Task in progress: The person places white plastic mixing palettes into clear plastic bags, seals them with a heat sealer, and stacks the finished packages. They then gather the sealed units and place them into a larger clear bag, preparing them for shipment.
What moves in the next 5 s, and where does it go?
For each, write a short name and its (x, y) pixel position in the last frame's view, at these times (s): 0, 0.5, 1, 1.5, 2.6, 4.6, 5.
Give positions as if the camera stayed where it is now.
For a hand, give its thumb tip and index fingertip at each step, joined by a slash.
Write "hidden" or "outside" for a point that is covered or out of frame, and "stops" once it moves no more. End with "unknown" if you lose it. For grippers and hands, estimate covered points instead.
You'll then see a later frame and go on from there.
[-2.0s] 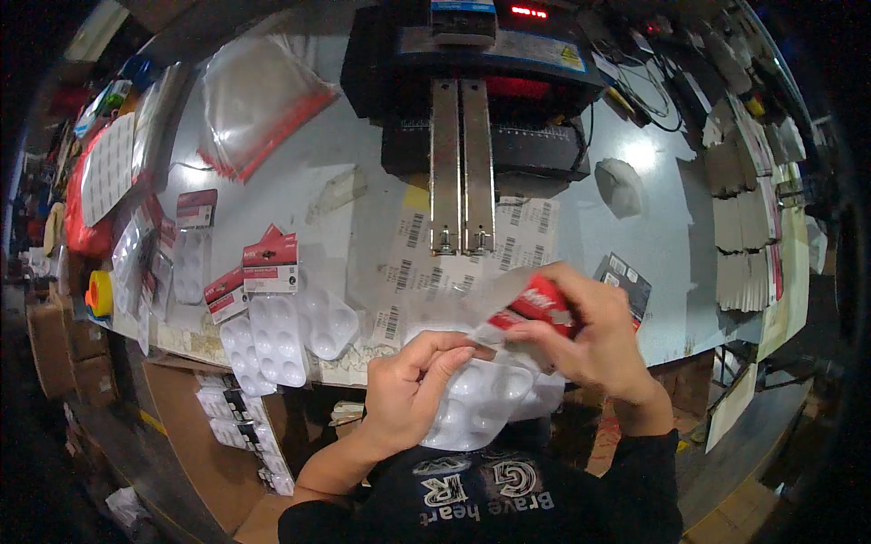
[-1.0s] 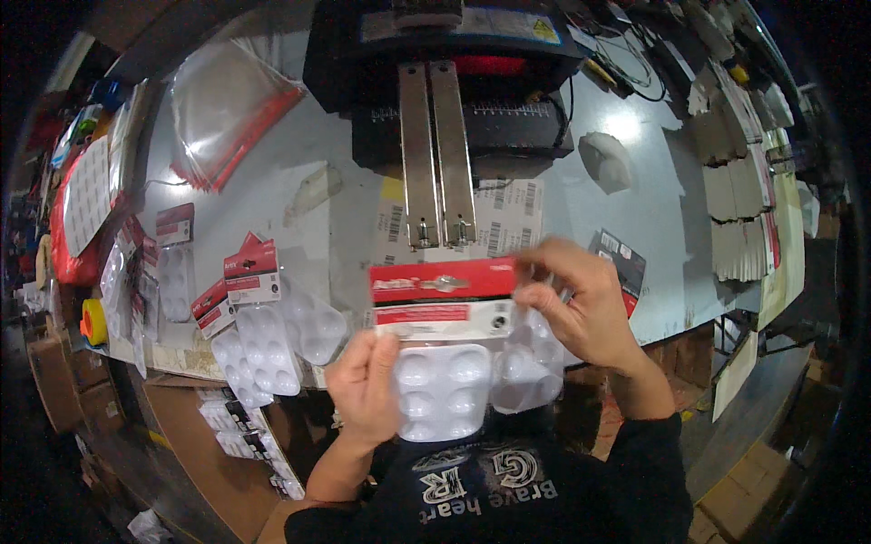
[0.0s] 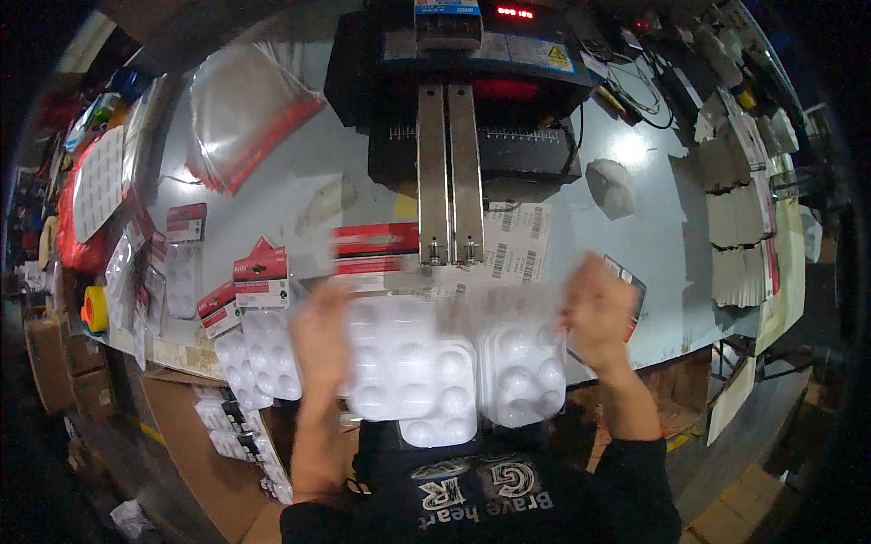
bagged white mixing palette: (391, 358) (274, 352) (274, 352) (274, 352) (274, 352) hidden hidden
red Artix header card: (377, 257) (247, 280) (247, 280) (247, 280) (247, 280) hidden hidden
bagged white mixing palette: (442, 397) (437, 390) (455, 401) (468, 418) (440, 346) (295, 347) (295, 347)
red Artix header card: hidden (599, 311) (629, 309) (500, 345) (434, 246) (273, 273) (273, 273)
bagged white mixing palette: hidden hidden hidden hidden (439, 421) (441, 395) (441, 370)
red Artix header card: hidden hidden hidden hidden (609, 304) (448, 312) (440, 285)
left hand: (334, 285)/(341, 287) (399, 344)/(386, 346) (445, 365)/(454, 354) (455, 370)/(454, 368) (381, 276)/(389, 279) (400, 344)/(411, 339) (392, 304)/(396, 320)
right hand: (577, 267)/(567, 287) (586, 338)/(626, 261) (600, 328)/(626, 292) (494, 376)/(505, 337) (512, 264)/(501, 273) (505, 332)/(508, 324) (490, 309)/(492, 325)

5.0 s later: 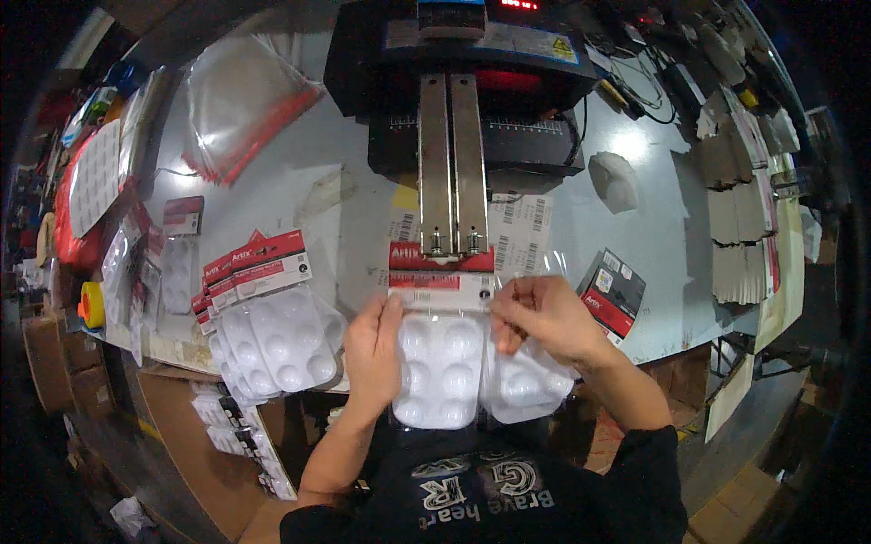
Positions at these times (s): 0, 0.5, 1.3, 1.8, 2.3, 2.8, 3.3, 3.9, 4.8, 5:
bagged white mixing palette: (441, 364) (405, 343) (261, 344) (261, 344) (261, 344) (261, 344) (261, 344) (261, 344) hidden hidden
red Artix header card: (441, 277) (396, 248) (245, 267) (245, 267) (245, 267) (245, 267) (245, 267) (245, 267) hidden hidden
bagged white mixing palette: (528, 374) (529, 306) (533, 410) (480, 426) (471, 420) (476, 413) (467, 409) (446, 393) (331, 347) (335, 309)
red Artix header card: hidden hidden (621, 308) (621, 308) (602, 303) (518, 340) (494, 344) (450, 309) (302, 250) (308, 245)
left hand: (391, 297)/(395, 313) (353, 277)/(357, 283) (418, 391)/(437, 353) (437, 380)/(441, 382) (447, 369)/(467, 358) (458, 372)/(469, 361) (452, 363)/(456, 360) (390, 344)/(408, 340) (269, 285)/(276, 280) (337, 314)/(327, 302)
right hand: (491, 302)/(493, 319) (548, 250)/(548, 258) (557, 356)/(561, 321) (579, 342)/(625, 277) (585, 325)/(621, 260) (512, 370)/(526, 316) (495, 348)/(504, 324) (512, 347)/(502, 348) (618, 252)/(603, 256) (605, 279)/(607, 267)

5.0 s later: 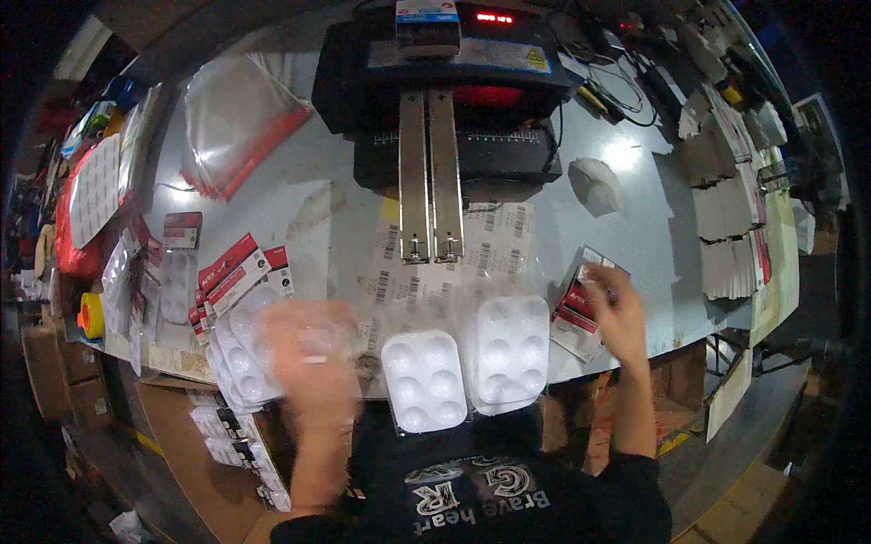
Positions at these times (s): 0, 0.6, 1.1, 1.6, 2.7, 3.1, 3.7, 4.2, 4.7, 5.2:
red Artix header card: (301, 256) (317, 242) (317, 242) (317, 242) (317, 242) (317, 242) hidden hidden hidden hidden
bagged white mixing palette: (423, 381) (449, 385) (445, 396) (454, 408) (429, 384) (422, 338) (291, 331) (250, 281) stops
red Artix header card: (585, 306) (585, 306) (580, 307) (601, 293) (430, 300) (414, 244) (288, 250) (231, 225) stops
left hand: (326, 320)/(318, 308) (412, 345)/(405, 346) (413, 341)/(427, 332) (437, 357)/(452, 345) (378, 337)/(390, 334) (378, 276)/(385, 288) (276, 290)/(242, 266) (308, 348)/(300, 339) (390, 341)/(382, 341) (412, 341)/(428, 335)
right hand: (588, 281)/(591, 270) (572, 315)/(605, 268) (561, 342)/(596, 259) (584, 301)/(600, 270) (497, 335)/(488, 338) (476, 274)/(470, 282) (598, 266)/(591, 283) (598, 194)/(614, 175) (599, 168)/(595, 150) (557, 340)/(592, 266)

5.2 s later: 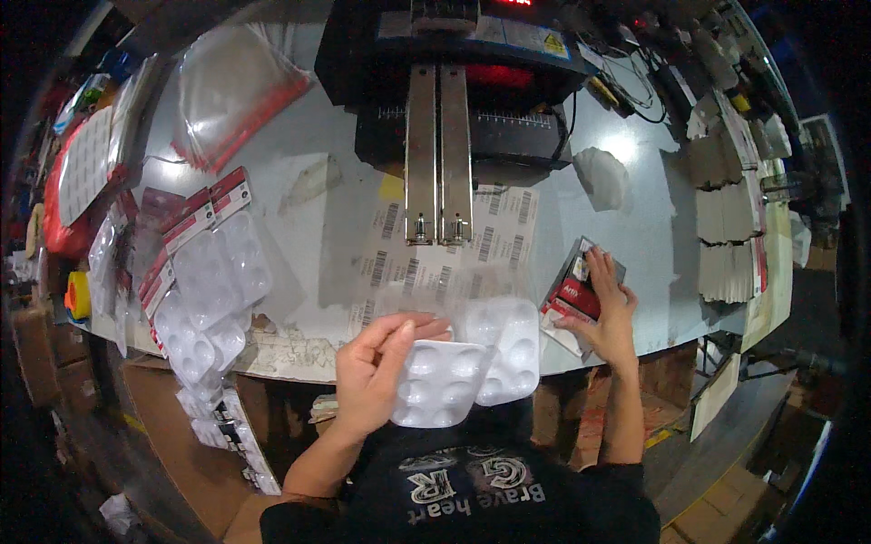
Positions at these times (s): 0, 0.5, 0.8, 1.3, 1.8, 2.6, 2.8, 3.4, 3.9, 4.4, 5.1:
bagged white mixing palette: (438, 384) (448, 397) (432, 392) (452, 397) (460, 392) (433, 380) (432, 385) (424, 325) (278, 310) stops
red Artix header card: (577, 292) (514, 314) (475, 319) (477, 330) (478, 327) (441, 292) (436, 294) (416, 224) (264, 232) stops
bagged white mixing palette: hidden hidden hidden hidden hidden hidden hidden (422, 400) (434, 373) (480, 380) (433, 372)
red Artix header card: hidden hidden hidden hidden hidden (589, 281) (589, 281) (589, 281) (579, 290) (561, 291) (454, 289)
left hand: (410, 327)/(426, 320) (449, 351)/(457, 334) (438, 350)/(436, 340) (446, 352)/(443, 339) (447, 350)/(446, 341) (385, 320)/(395, 319) (381, 323)/(391, 327) (374, 259)/(383, 271) (460, 319)/(437, 303) (455, 344)/(449, 333) (398, 323)/(402, 315)
right hand: (554, 331)/(593, 257) (500, 359)/(510, 301) (464, 352)/(488, 315) (476, 315)/(483, 310) (467, 314)/(495, 316) (499, 318)/(494, 330) (495, 331)/(490, 335) (485, 259)/(476, 264) (571, 304)/(606, 246) (541, 324)/(558, 260) (499, 295)/(507, 283)

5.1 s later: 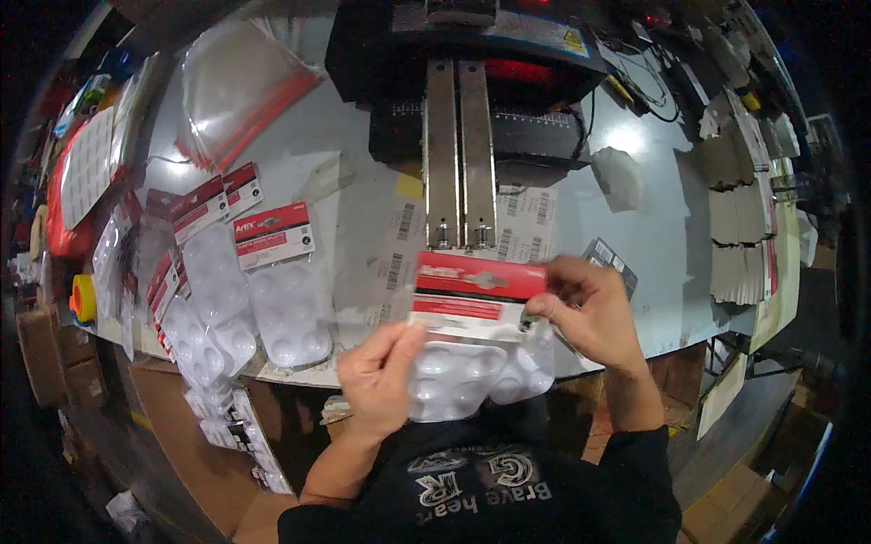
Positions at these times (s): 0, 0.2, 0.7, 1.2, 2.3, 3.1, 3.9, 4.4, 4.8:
bagged white mixing palette: (452, 378) (447, 377) (443, 324) (273, 320) (277, 319) (277, 319) hidden hidden hidden
red Artix header card: (476, 296) (460, 289) (440, 226) (254, 244) (256, 238) (256, 238) hidden hidden hidden
bagged white mixing palette: hidden hidden (438, 401) (438, 401) (464, 397) (443, 328) (296, 311) stops
red Artix header card: hidden (604, 284) (604, 284) (604, 284) (487, 320) (436, 228) (276, 230) stops
bagged white mixing palette: hidden hidden hidden hidden hidden (437, 400) (437, 368) (463, 379) (452, 378)
red Artix header card: hidden hidden hidden hidden hidden (603, 279) (583, 287) (518, 291) (494, 310)
left hand: (416, 328)/(419, 320) (402, 324)/(408, 320) (391, 255)/(397, 269) (290, 294)/(264, 289) (455, 354)/(453, 351) (386, 261)/(396, 271) (476, 314)/(457, 306) (450, 338)/(449, 327) (451, 336)/(448, 330)
right hand: (519, 300)/(527, 287) (519, 324)/(514, 332) (496, 252)/(489, 264) (585, 307)/(614, 251) (492, 339)/(488, 311) (498, 263)/(489, 269) (577, 293)/(606, 247) (496, 327)/(509, 273) (489, 320)/(493, 292)

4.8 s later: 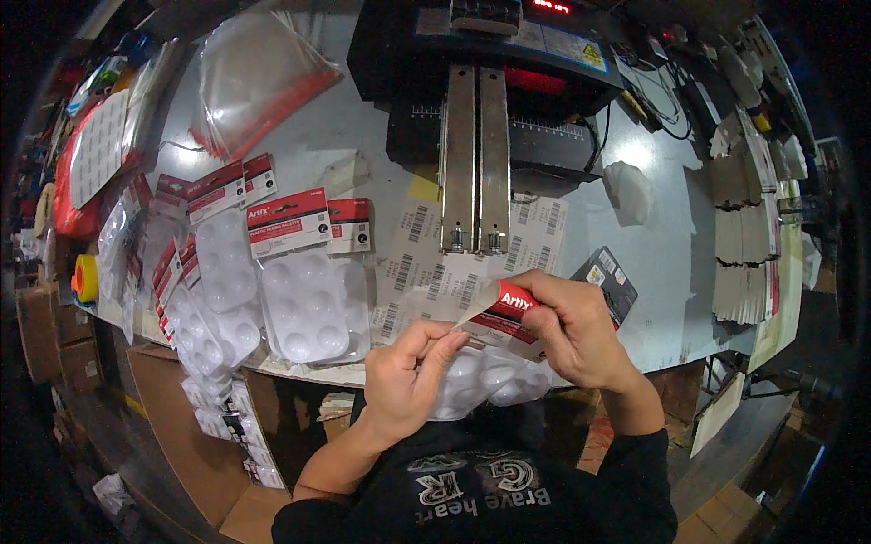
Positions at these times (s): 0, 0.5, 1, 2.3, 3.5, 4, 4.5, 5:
bagged white mixing palette: (456, 381) (470, 381) (466, 379) (400, 339) (402, 365) (418, 334) (420, 328) (407, 337)
red Artix header card: (504, 316) (516, 315) (505, 310) (385, 239) (405, 266) (414, 233) (417, 228) (405, 237)
left hand: (457, 339)/(454, 333) (465, 340)/(463, 334) (439, 329)/(440, 327) (345, 255)/(353, 261) (356, 280)/(367, 297) (377, 255)/(387, 270) (380, 249)/(389, 267) (363, 265)/(371, 273)
right hand: (497, 325)/(502, 298) (519, 297)/(522, 288) (520, 304)/(529, 275) (574, 261)/(570, 245) (560, 256)/(564, 233) (523, 211)/(527, 198) (527, 207)/(526, 198) (551, 227)/(554, 220)

